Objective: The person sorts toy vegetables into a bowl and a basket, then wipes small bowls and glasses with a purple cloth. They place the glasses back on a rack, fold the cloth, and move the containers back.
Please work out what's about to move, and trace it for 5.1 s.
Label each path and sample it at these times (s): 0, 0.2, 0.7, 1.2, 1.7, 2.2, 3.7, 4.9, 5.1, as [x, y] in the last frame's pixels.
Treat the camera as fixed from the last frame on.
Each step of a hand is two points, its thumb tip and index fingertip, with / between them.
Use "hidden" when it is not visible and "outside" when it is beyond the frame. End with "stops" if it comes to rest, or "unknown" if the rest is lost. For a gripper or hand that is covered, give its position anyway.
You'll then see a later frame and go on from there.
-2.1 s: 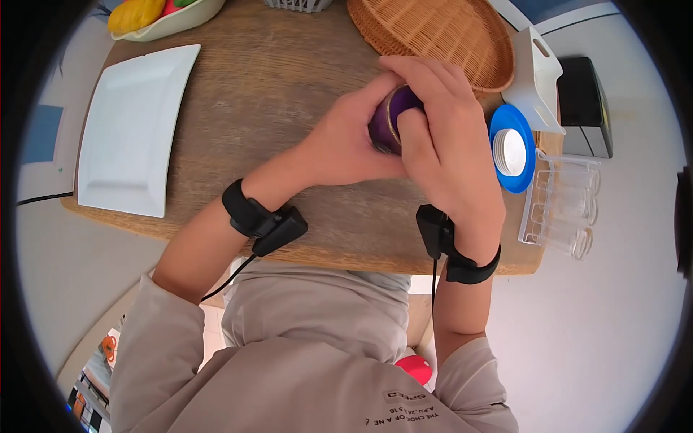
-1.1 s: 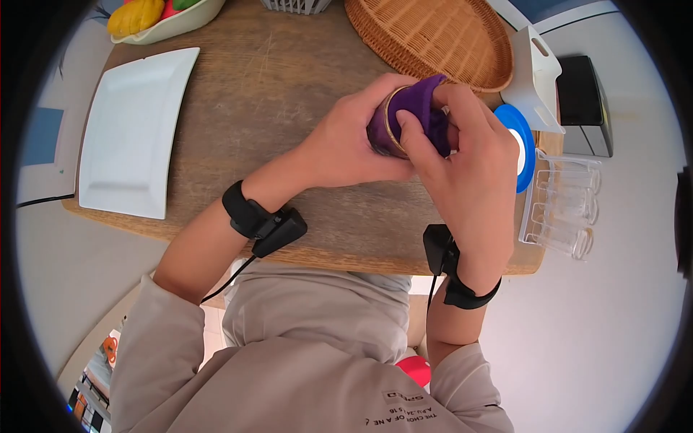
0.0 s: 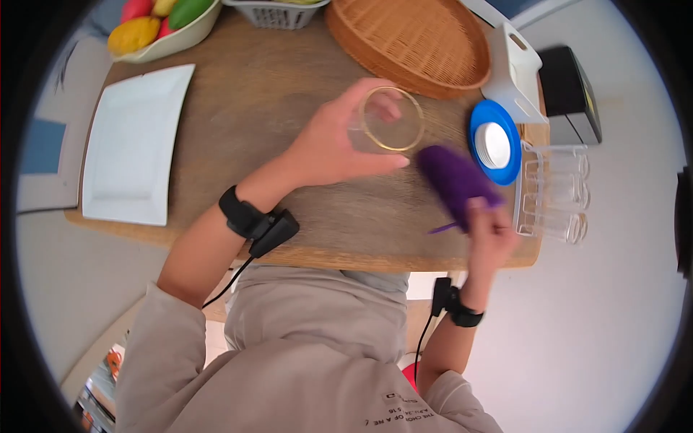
purple cloth: [457, 184] [442, 199] [445, 197] [425, 208] [425, 208] [425, 208] [425, 208] [412, 209] [416, 215]
gold-rimmed drinking glass: [386, 121] [369, 120] [345, 118] [390, 151] [593, 184] [577, 157] [556, 153] stops
gold-rimmed drinking glass: hidden hidden hidden hidden hidden hidden [640, 272] [349, 138] [359, 138]
left hand: [398, 164]/[398, 91] [397, 162]/[398, 92] [384, 162]/[380, 101] [393, 93]/[432, 128] [406, 109]/[436, 149] [405, 121]/[418, 144] [420, 143]/[426, 166] [352, 182]/[345, 105] [347, 254]/[337, 134]
right hand: [481, 202]/[479, 215] [452, 231]/[454, 245] [469, 230]/[481, 223] [438, 243]/[501, 199] [592, 207]/[621, 190] [598, 159]/[607, 147] [634, 259]/[646, 259] [437, 216]/[449, 198] [438, 221]/[451, 204]

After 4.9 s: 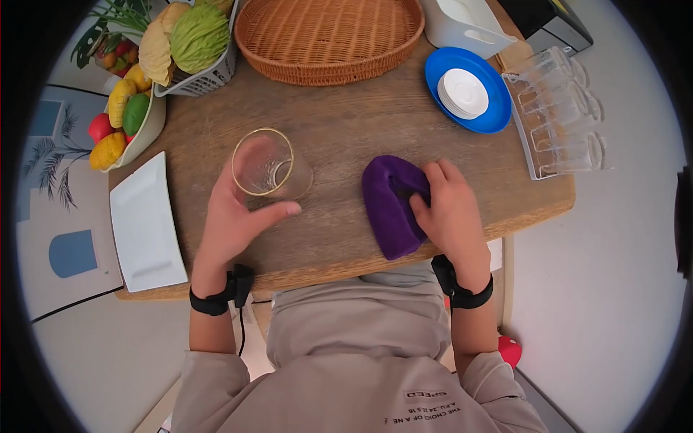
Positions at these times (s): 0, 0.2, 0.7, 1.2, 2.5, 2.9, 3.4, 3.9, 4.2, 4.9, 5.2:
purple cloth: [390, 200] [390, 205] [388, 223] [316, 270] [256, 167] [271, 134] [284, 127] [295, 138] [296, 120] [296, 124] [286, 119]
gold-rimmed drinking glass: [273, 167] [272, 165] [272, 165] [272, 165] [243, 173] [275, 137] [284, 114] stops
left hand: [293, 204]/[260, 139] [272, 278]/[202, 194] [368, 235]/[392, 190] [302, 297]/[288, 236] [271, 188]/[260, 129] [287, 168]/[292, 87] [259, 147]/[262, 104] [277, 134]/[276, 123] [284, 134]/[281, 104] [275, 122]/[274, 106] [259, 106]/[262, 92]
right hand: [418, 197]/[423, 174] [415, 204]/[422, 181] [400, 237]/[405, 193] [346, 290]/[359, 223] [283, 177]/[262, 149] [280, 120]/[288, 108] [311, 108]/[305, 96] [306, 103]/[313, 98] [340, 98]/[335, 80] [320, 104]/[308, 83] [322, 104]/[321, 87]

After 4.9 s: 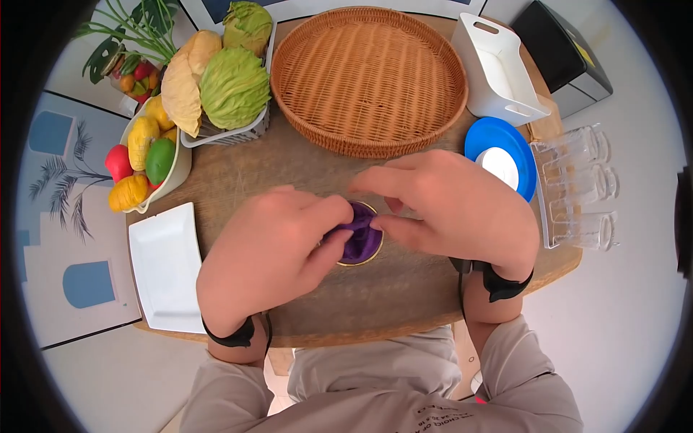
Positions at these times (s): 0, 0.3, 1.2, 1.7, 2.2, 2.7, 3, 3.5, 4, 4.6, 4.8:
purple cloth: [358, 235] [353, 237] [352, 238] [356, 260] [458, 177] [459, 207] [484, 409] [408, 380] [368, 369] [335, 276] [332, 272]
gold-rimmed drinking glass: [355, 234] [355, 234] [349, 231] [337, 237] stops
left hand: [342, 240]/[342, 224] [329, 228]/[335, 217] [308, 244]/[328, 230] [219, 294]/[261, 200] [364, 290]/[330, 143] [356, 311]/[367, 269] [406, 406]/[431, 395] [369, 404]/[377, 384] [348, 391]/[348, 370] [270, 269]/[280, 253] [272, 253]/[285, 236]
right hand: [386, 223]/[375, 198] [391, 229]/[390, 210] [363, 251]/[360, 200] [352, 258]/[356, 205] [409, 228]/[422, 125] [455, 298]/[486, 105] outside/[575, 359] [441, 377]/[442, 360] [382, 383]/[367, 358] [421, 243]/[399, 233] [413, 223]/[391, 211]

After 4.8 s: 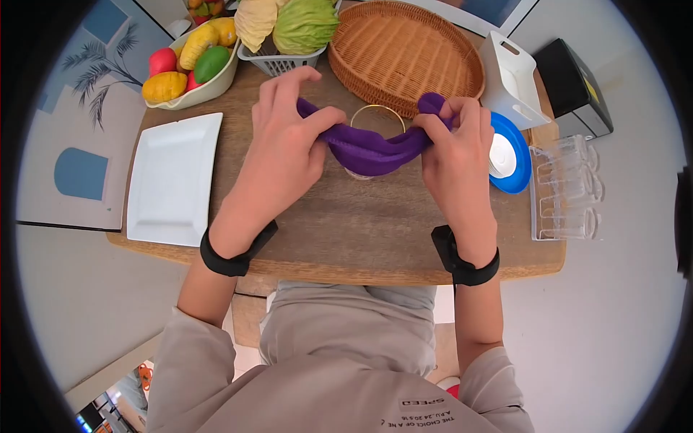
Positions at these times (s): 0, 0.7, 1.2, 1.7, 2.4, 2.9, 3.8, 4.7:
purple cloth: [371, 152] [380, 148] [376, 161] [375, 162] [370, 175] [372, 178] [383, 180] [378, 171]
gold-rimmed drinking glass: [375, 130] [379, 126] [378, 135] [378, 136] [375, 144] [379, 147] [383, 142] [373, 131]
left hand: [313, 136]/[336, 117] [344, 117]/[354, 84] [351, 106]/[376, 101] [340, 113]/[367, 110] [333, 129]/[347, 114] [346, 130]/[369, 129] [395, 169]/[374, 117] [391, 161]/[377, 112]
right hand: [438, 142]/[425, 121] [429, 125]/[432, 94] [409, 114]/[392, 95] [425, 118]/[391, 103] [408, 136]/[387, 128] [402, 141]/[379, 130] [401, 179]/[413, 141] [387, 177]/[396, 147]

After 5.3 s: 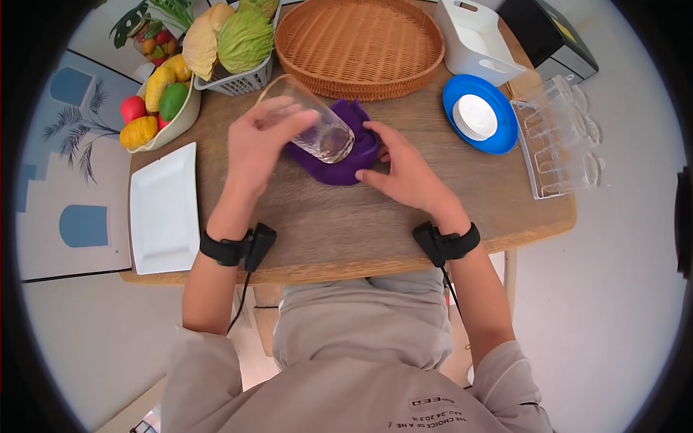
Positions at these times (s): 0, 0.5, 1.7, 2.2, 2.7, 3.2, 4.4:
purple cloth: [340, 162] [343, 150] [343, 150] [343, 150] [343, 150] [298, 161] [374, 286]
gold-rimmed drinking glass: [307, 121] [521, 183] [591, 174] hidden hidden hidden hidden
clear drinking glass: hidden hidden hidden [583, 130] hidden [420, 189] [418, 170]
left hand: [305, 116]/[298, 103] [367, 126]/[386, 132] [313, 134]/[325, 139] [313, 136]/[324, 142] [317, 141]/[327, 144] [287, 187]/[279, 169] [410, 258]/[402, 261]
right hand: [361, 175]/[368, 125] [518, 206]/[574, 171] [596, 161]/[601, 156] [589, 138]/[591, 115] unknown

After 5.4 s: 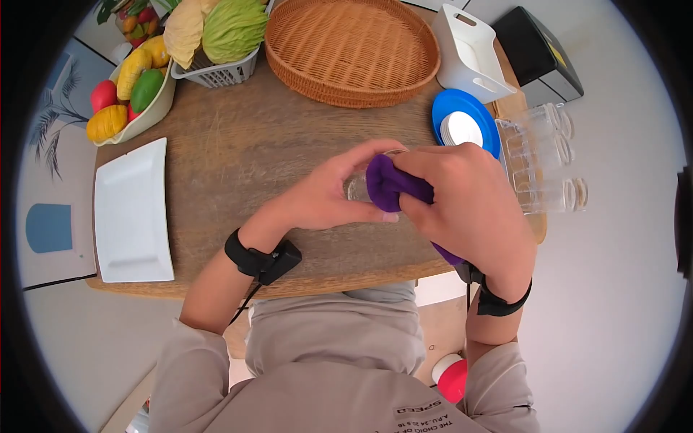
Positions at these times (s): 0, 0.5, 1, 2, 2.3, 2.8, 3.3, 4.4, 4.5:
purple cloth: [394, 186] [396, 194] [381, 187] [376, 189] [389, 187] [383, 185] [394, 178] [474, 296] [461, 315]
clear drinking glass: [370, 184] [374, 189] [379, 188] [375, 189] [385, 188] [377, 187] [376, 185] [386, 173] [386, 173]
left hand: [391, 220]/[404, 149] [390, 223]/[398, 148] [387, 226]/[401, 152] [384, 229]/[399, 153] [384, 229]/[400, 152] [383, 226]/[396, 147] [386, 225]/[396, 147] [439, 329]/[467, 272] [441, 336]/[460, 304]
right hand: [411, 196]/[410, 182] [413, 206]/[394, 184] [411, 197]/[400, 185] [403, 189]/[403, 189] [423, 181]/[416, 169] [399, 169]/[416, 154] [433, 158]/[435, 168] [555, 324]/[537, 329] [560, 367]/[543, 357]

